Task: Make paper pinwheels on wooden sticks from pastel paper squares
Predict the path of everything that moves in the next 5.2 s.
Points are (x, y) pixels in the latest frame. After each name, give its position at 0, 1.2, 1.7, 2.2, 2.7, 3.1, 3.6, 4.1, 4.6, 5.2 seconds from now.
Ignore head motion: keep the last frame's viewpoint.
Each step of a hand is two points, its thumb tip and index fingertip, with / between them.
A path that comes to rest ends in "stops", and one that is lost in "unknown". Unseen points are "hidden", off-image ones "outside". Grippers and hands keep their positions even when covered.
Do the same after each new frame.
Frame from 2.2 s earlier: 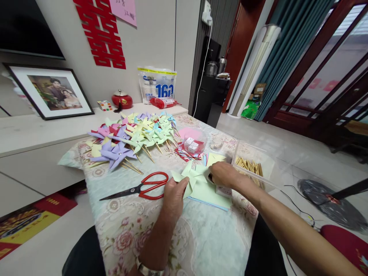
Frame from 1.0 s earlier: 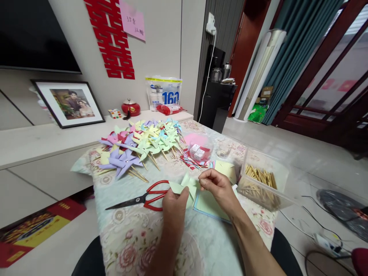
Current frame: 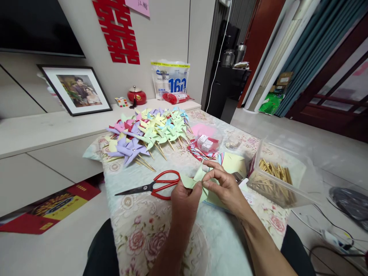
left hand: (203, 182)/(199, 179) (201, 181)/(198, 181) (201, 180)/(199, 178) (202, 181)/(197, 175) (202, 181)/(199, 178) (202, 182)/(199, 178) (204, 181)/(200, 176) (206, 180)/(203, 172) (204, 180)/(202, 173) (202, 179)/(200, 170)
right hand: (202, 182)/(203, 185) (203, 180)/(204, 184) (202, 182)/(203, 169) (201, 182)/(203, 164) (202, 182)/(202, 167) (202, 182)/(202, 169) (203, 181)/(203, 173) (206, 178)/(205, 171) (278, 161)/(279, 163) (273, 171)/(270, 175)

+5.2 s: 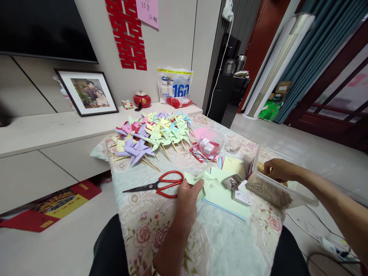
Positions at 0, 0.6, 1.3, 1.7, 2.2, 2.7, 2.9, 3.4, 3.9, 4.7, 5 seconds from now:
light green paper pinwheel: (201, 179) (208, 179) (201, 180) (206, 180) (216, 207) (209, 217) (211, 224) (216, 254) (217, 252) (223, 216) (224, 211)
wooden stick: hidden (221, 179) (184, 169) (188, 168) (195, 168) (203, 169) (197, 169) (202, 197) (199, 202) stops
left hand: (205, 178)/(202, 171) (210, 183)/(208, 180) (205, 180)/(200, 176) (207, 184)/(205, 180) (187, 172)/(205, 176) (200, 178)/(214, 184) (202, 178)/(211, 182) (200, 175)/(198, 171) (201, 177)/(199, 173) (205, 180)/(201, 177) (205, 180)/(202, 177)
right hand: (270, 174)/(267, 177) (216, 172)/(220, 168) (212, 176)/(207, 177) (208, 181)/(209, 180) (215, 212)/(214, 208) (210, 221)/(210, 218) (212, 228)/(211, 225) (211, 262)/(210, 263) (210, 265)/(210, 266) (223, 220)/(220, 219) (226, 212)/(222, 213)

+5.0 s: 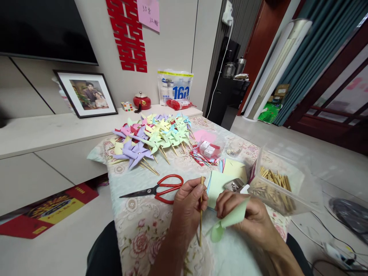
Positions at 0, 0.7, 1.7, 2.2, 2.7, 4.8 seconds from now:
light green paper pinwheel: (228, 220) (231, 206) (226, 207) (227, 206) (232, 209) (221, 247)
wooden stick: (201, 211) (209, 188) (218, 194) (220, 194) (224, 197) (193, 196)
left hand: (207, 186)/(203, 182) (211, 191)/(212, 184) (216, 200)/(220, 191) (218, 202)/(221, 192) (216, 201)/(227, 196) (184, 178)/(182, 172)
right hand: (229, 222)/(225, 223) (226, 200)/(225, 207) (230, 198)/(222, 198) (230, 195)/(224, 200) (234, 199)/(227, 196) (218, 247)/(214, 244)

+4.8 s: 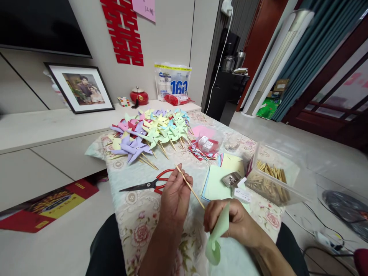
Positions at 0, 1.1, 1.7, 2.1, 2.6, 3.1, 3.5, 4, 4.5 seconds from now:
light green paper pinwheel: (217, 235) (270, 210) (236, 200) (231, 199) (234, 198) stops
wooden stick: (191, 189) (221, 188) (206, 207) (218, 188) (222, 189) (223, 190) stops
left hand: (182, 172)/(181, 166) (212, 192)/(221, 189) (216, 185)/(216, 178) (220, 189)/(221, 181) (224, 197)/(225, 185) (224, 201)/(225, 186) (223, 201)/(226, 186) (220, 200)/(228, 186) (220, 199)/(227, 187)
right hand: (215, 234)/(211, 232) (268, 187)/(263, 204) (234, 200)/(233, 198) (233, 192)/(228, 195) (234, 189)/(229, 191) (233, 189)/(231, 192) (232, 190)/(231, 193) (233, 190)/(231, 193) (234, 192)/(231, 193)

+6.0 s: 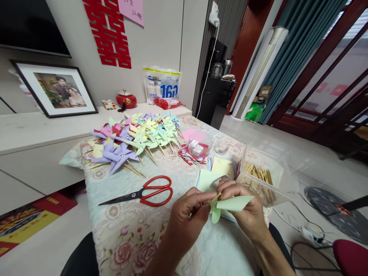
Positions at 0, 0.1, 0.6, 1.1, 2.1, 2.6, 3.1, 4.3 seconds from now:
light green paper pinwheel: (227, 205) (227, 205) (224, 203) (223, 202) (227, 204) (227, 204) (222, 202) (216, 201)
right hand: (224, 202)/(221, 203) (224, 202)/(221, 203) (225, 202)/(222, 199) (224, 201)/(220, 194) (224, 202)/(220, 196) (224, 200)/(219, 196) (222, 198)/(217, 194) (219, 196)/(216, 196)

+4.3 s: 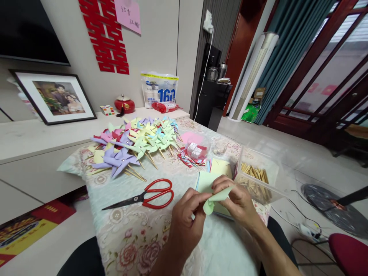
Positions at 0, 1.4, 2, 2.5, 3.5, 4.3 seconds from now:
light green paper pinwheel: (215, 200) (171, 197) (180, 187) (183, 172) (183, 173) (168, 172)
wooden stick: hidden hidden (176, 212) (183, 191) (183, 191) (177, 205)
left hand: (204, 205)/(214, 197) (176, 195)/(172, 205) (190, 185)/(179, 191) (189, 169)/(179, 171) (188, 172)/(184, 175) (173, 171)/(169, 172)
right hand: (218, 195)/(215, 195) (178, 201)/(174, 200) (183, 188)/(181, 186) (193, 166)/(189, 158) (193, 167)/(185, 168) (181, 177)/(177, 170)

